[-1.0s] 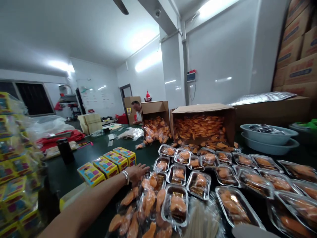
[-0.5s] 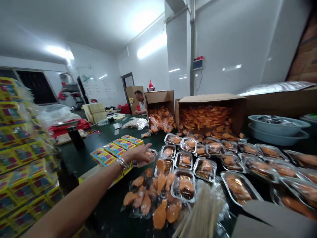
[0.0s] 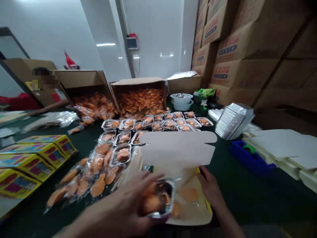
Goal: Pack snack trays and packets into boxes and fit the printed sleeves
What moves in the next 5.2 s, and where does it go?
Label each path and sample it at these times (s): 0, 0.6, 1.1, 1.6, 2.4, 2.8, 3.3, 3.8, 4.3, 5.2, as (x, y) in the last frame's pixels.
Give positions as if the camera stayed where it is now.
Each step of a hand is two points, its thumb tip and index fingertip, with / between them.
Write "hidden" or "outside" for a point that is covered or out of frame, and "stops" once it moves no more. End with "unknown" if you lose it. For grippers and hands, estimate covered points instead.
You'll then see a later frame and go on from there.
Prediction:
foil snack tray: (158, 198) (174, 183) (174, 183) hidden hidden hidden hidden hidden hidden hidden
yellow printed snack box: (182, 188) (177, 189) (178, 200) (176, 191) (177, 201) (172, 169) (172, 169) (170, 171) (167, 175) (171, 172)
left hand: (147, 212)/(155, 175) (149, 170)/(145, 153) (154, 185)/(157, 169) (142, 213)/(151, 185) (159, 221)/(170, 198) (161, 168)/(168, 158) (159, 167)/(167, 157) (144, 155)/(144, 159) (137, 166)/(138, 162) (158, 172)/(168, 156)
right hand: (197, 172)/(194, 167) (211, 165)/(213, 158) unknown

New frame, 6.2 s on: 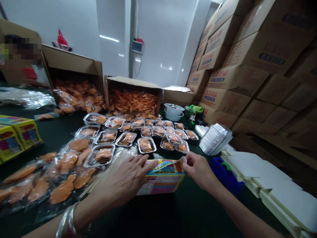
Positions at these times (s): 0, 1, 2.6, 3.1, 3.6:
right hand: (184, 163)/(187, 168) (184, 180)/(180, 162) (236, 163)/(237, 172) (243, 181)/(243, 184) (226, 200)/(217, 190)

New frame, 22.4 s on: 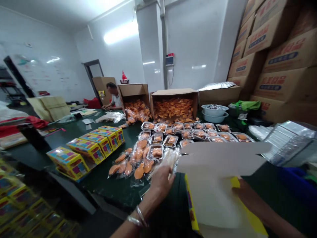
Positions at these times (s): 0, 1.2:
left hand: (177, 178)/(177, 178) (219, 216)/(215, 212)

